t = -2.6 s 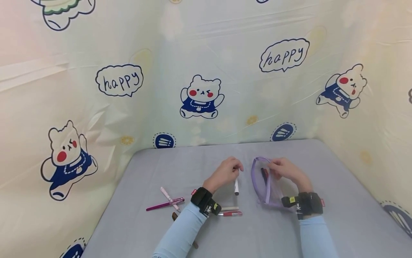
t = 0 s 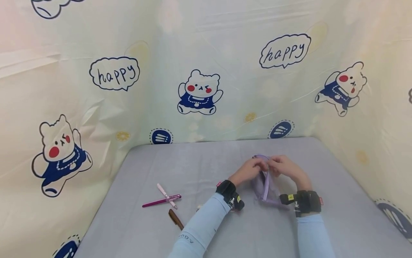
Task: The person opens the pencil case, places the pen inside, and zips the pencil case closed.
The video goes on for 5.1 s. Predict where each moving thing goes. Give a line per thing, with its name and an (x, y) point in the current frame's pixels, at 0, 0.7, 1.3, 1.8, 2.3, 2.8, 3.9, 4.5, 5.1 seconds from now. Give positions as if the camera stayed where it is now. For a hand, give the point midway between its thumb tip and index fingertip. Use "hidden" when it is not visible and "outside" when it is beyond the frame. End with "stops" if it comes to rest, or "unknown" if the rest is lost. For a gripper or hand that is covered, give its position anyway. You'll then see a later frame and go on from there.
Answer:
cream pen: (221, 206) (221, 206) (221, 206) (221, 206) (221, 206) (221, 206) (222, 206) (223, 192) (225, 189)
left hand: (257, 169) (255, 170) (244, 180) (226, 179) (219, 188) (215, 197) (215, 208) (217, 197) (224, 186)

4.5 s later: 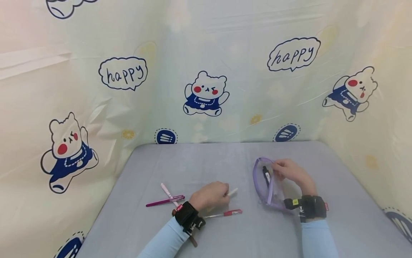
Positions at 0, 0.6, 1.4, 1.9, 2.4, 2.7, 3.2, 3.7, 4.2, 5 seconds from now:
cream pen: (229, 194) (231, 192) (247, 184) (251, 183) (251, 186) (251, 187) (254, 178) (261, 174) (264, 178) (263, 180)
left hand: (221, 199) (228, 189) (244, 180) (247, 180) (247, 182) (247, 184) (250, 175) (256, 173) (255, 171) (251, 170)

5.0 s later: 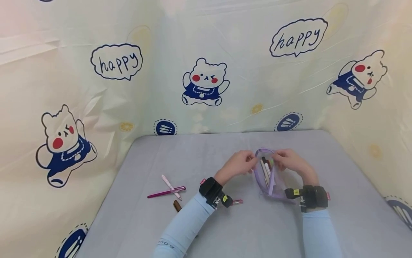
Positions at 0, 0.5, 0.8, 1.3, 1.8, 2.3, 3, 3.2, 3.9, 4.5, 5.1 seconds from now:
clear pen with red cap: (235, 202) (235, 202) (235, 202) (235, 202) (235, 202) (228, 210) (229, 204) (229, 200) (241, 186) (249, 183) (259, 180)
left hand: (252, 162) (235, 180) (228, 184) (225, 198) (221, 206) (218, 209) (218, 204) (220, 199) (233, 183) (242, 178) (251, 177)

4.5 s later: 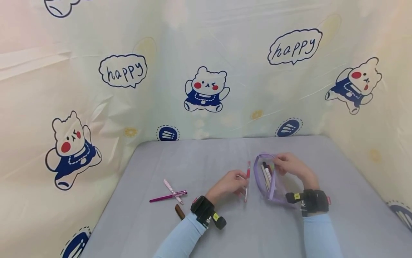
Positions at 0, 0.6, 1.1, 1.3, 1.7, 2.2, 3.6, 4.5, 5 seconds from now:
clear pen with red cap: (247, 182) (255, 180) (263, 175) (266, 173) (266, 172) (269, 169) hidden hidden hidden
left hand: (242, 182) (251, 180) (259, 176) (262, 176) (263, 175) (266, 173) (238, 177) (195, 190) (185, 217)

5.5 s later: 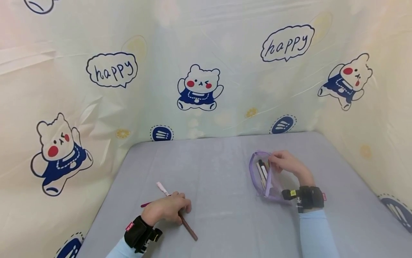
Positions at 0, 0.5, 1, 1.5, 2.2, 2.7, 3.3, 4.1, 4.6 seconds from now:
brown pen: (185, 223) (189, 217) (191, 210) (195, 190) (201, 172) (214, 171) (227, 170) (247, 169) (254, 170)
left hand: (178, 220) (179, 219) (183, 210) (189, 191) (196, 176) (207, 175) (222, 173) (243, 173) (249, 174)

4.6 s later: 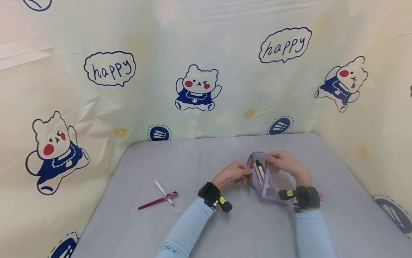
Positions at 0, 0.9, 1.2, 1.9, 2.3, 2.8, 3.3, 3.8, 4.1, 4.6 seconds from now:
brown pen: (251, 170) (254, 168) (257, 173) (258, 177) hidden hidden hidden hidden hidden hidden
left hand: (246, 174) (252, 175) (256, 174) (252, 173) (245, 175) (231, 177) (220, 182) (201, 188) (189, 188) (170, 182)

